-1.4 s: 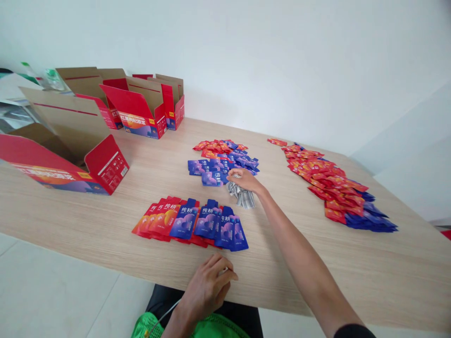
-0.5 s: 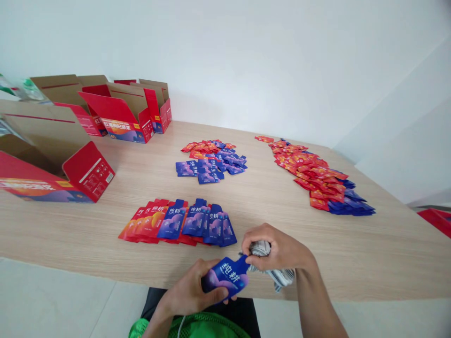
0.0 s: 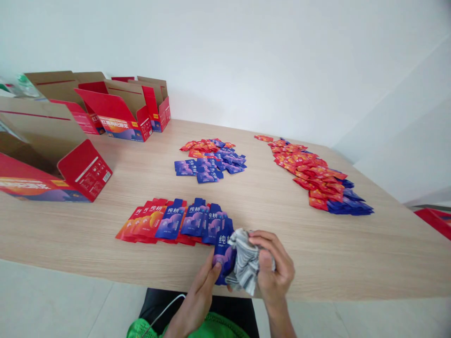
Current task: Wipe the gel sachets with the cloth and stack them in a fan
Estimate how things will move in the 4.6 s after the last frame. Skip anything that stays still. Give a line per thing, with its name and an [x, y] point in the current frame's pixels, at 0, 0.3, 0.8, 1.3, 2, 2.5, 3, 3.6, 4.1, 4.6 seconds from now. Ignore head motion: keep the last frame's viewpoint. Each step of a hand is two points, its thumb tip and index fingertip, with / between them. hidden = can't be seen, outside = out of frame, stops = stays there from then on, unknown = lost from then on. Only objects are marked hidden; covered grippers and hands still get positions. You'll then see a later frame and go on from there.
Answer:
grey striped cloth: [245, 259] [226, 264] [229, 263] [229, 266] [228, 270] [208, 294] [218, 286] [225, 286] [245, 271] [270, 255]
blue gel sachet: [224, 255] [217, 245] [217, 246] [214, 249] [217, 260] [187, 253] [192, 237] [197, 221] [195, 215] [197, 216]
left hand: [217, 262]/[219, 253] [209, 259]/[212, 245] [213, 265]/[211, 245] [211, 259]/[212, 243] [213, 273]/[215, 252] [183, 252]/[200, 237] unknown
right hand: [262, 247]/[248, 243] [220, 263]/[219, 256] [222, 259]/[219, 256] [228, 256]/[225, 253] [231, 254]/[228, 252] [204, 287]/[200, 286] [213, 272]/[210, 270] [215, 272]/[211, 270] [246, 252]/[241, 251] [259, 232]/[253, 233]

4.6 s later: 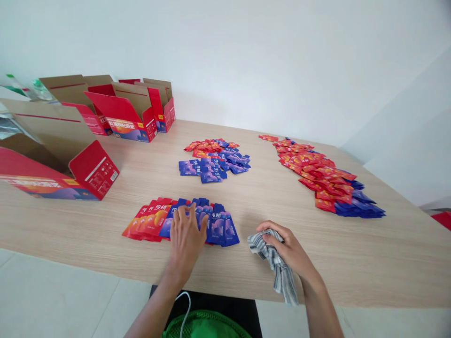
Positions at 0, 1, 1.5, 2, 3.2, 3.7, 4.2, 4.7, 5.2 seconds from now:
grey striped cloth: [273, 257] [230, 171] [229, 169] [227, 172] [261, 272] [224, 259] [231, 261] [226, 265] [233, 275]
blue gel sachet: [200, 216] [188, 219] stops
red and orange gel sachet: hidden hidden hidden [210, 159] [225, 276] [214, 250] [219, 259] [209, 254] [201, 262]
left hand: [204, 217]/[198, 208] [215, 267]/[220, 279] unknown
right hand: [263, 234]/[257, 234] [217, 162]/[218, 158] [217, 162]/[219, 158] [216, 163]/[218, 159] [229, 251]/[226, 260] [229, 252]/[224, 245] [228, 245]/[225, 243] [224, 254]/[221, 254] [241, 256]/[239, 256]

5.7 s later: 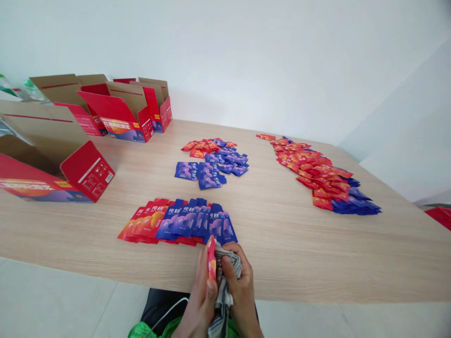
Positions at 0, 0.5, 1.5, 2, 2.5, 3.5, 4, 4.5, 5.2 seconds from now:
grey striped cloth: [225, 277] [204, 304] [201, 295] [237, 273] [242, 273] [245, 195] [225, 178] [229, 177] [264, 221]
red and orange gel sachet: [212, 261] [178, 278] [161, 242] [164, 209] [164, 209] [161, 221] stops
blue gel sachet: hidden hidden hidden hidden hidden [213, 160] [210, 158] [206, 165] [220, 219]
left hand: [210, 274]/[211, 246] [165, 267]/[187, 232] [167, 236]/[161, 217] [172, 203]/[159, 197] [172, 204]/[161, 195] [206, 279]/[217, 285] unknown
right hand: [223, 256]/[220, 258] [193, 310]/[191, 301] [195, 286]/[193, 284] [239, 250]/[235, 249] [243, 249]/[239, 249] [230, 177]/[230, 178] [213, 168]/[215, 163] [214, 170]/[215, 167] [234, 213]/[235, 216]

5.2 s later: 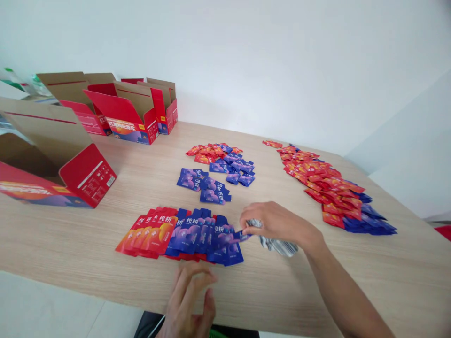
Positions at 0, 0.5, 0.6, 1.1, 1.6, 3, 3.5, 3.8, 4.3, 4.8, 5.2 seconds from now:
grey striped cloth: [276, 243] [259, 264] [269, 267] [223, 301] [232, 292] [230, 313] [234, 304] [222, 334] [247, 316] [255, 310] [257, 305]
blue gel sachet: [229, 238] [235, 303] [230, 289] [212, 255] [214, 264] [208, 281] [212, 288] [198, 257] [183, 222] stops
left hand: [203, 285]/[214, 279] [227, 307]/[234, 282] [219, 291]/[223, 270] [201, 272]/[202, 249] [208, 278]/[207, 255] [206, 297]/[204, 264] [204, 312]/[207, 271] unknown
right hand: [243, 230]/[244, 233] [247, 257]/[241, 260] [276, 252]/[269, 249] [213, 286]/[209, 284] [225, 275]/[220, 272] [224, 290]/[219, 288] [225, 289]/[220, 287] [208, 319]/[205, 316] [248, 290]/[241, 286] [258, 279]/[251, 276] [259, 276]/[253, 273]

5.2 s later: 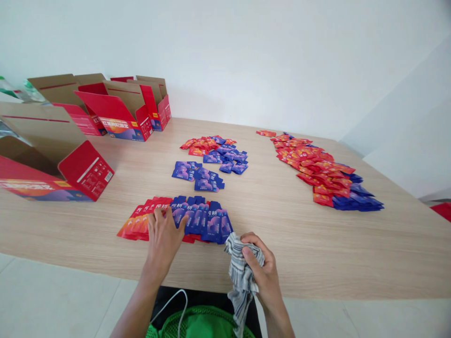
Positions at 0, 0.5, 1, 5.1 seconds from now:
grey striped cloth: [242, 269] [267, 254] [250, 214] [204, 255]
left hand: [183, 214]/[170, 208] [180, 216]/[172, 210] [196, 267]/[206, 273] [193, 246]/[192, 240]
right hand: [244, 245]/[240, 246] [261, 227]/[254, 230] [234, 192]/[233, 193] [199, 247]/[193, 237]

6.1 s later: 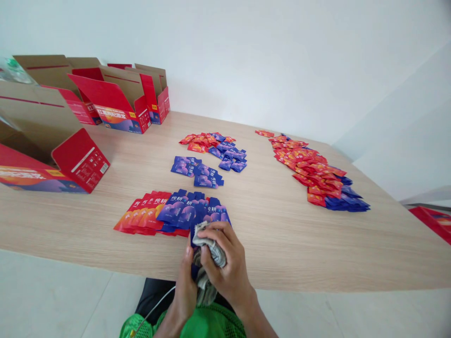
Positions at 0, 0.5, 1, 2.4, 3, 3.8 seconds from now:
grey striped cloth: [210, 255] [208, 279] [214, 273] [220, 281] [217, 291] [245, 273]
blue gel sachet: [196, 238] [188, 238] [196, 236] [200, 242] [189, 242] [172, 203]
left hand: [197, 253]/[199, 242] [188, 251]/[185, 241] [188, 238]/[191, 223] [194, 251]/[201, 239] [185, 237]/[186, 221] [180, 201]/[163, 195]
right hand: [205, 245]/[197, 239] [200, 269]/[188, 265] [206, 260]/[196, 257] [212, 277]/[200, 272] [207, 282]/[194, 279] [239, 258]/[232, 253]

